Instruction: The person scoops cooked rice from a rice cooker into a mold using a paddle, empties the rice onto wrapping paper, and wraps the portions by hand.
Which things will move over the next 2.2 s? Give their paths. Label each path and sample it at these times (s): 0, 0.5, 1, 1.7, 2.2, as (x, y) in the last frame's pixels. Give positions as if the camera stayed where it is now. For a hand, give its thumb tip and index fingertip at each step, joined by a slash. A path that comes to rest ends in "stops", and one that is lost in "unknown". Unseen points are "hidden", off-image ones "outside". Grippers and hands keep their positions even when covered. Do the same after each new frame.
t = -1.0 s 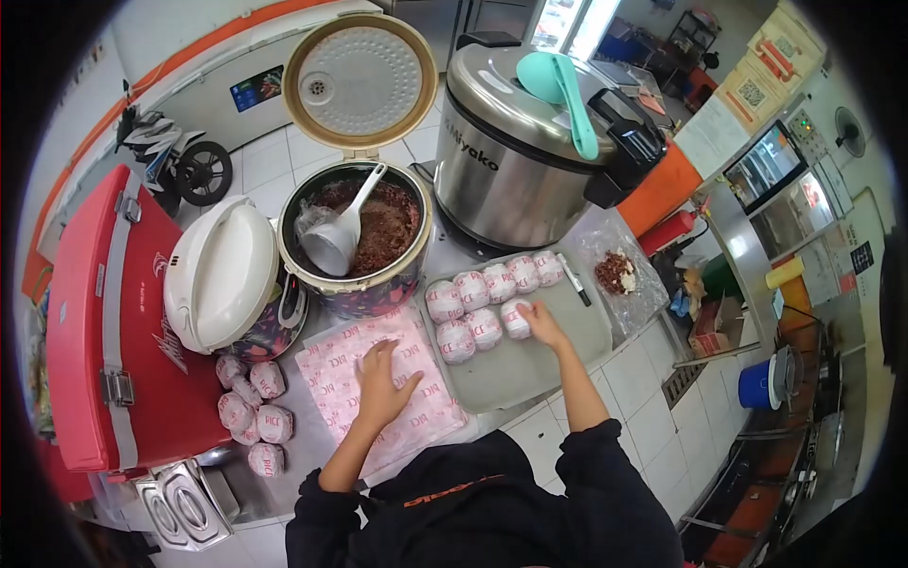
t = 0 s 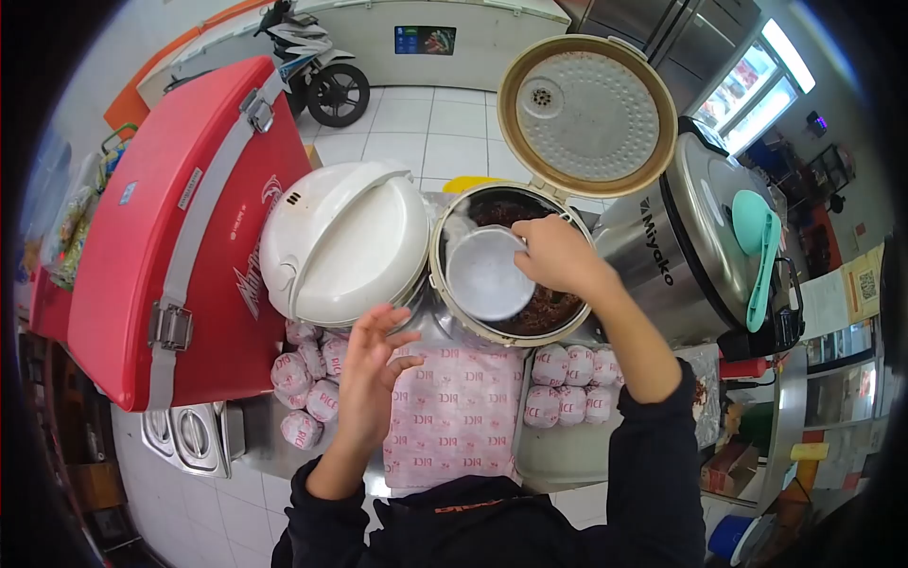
translucent plastic rice mold: (490, 274) (453, 404) (455, 388) (449, 391) (442, 387)
white rice paddle: (511, 262) (506, 262) (549, 286) (529, 268) (535, 296)
left hand: (377, 349)/(405, 312) (416, 382)/(457, 370) (422, 368)/(455, 358) (413, 375)/(445, 365) (404, 370)/(436, 359)
right hand: (528, 249)/(530, 245) (535, 247)/(533, 242) (560, 277)/(565, 275) (555, 249)/(562, 249) (551, 289)/(556, 288)

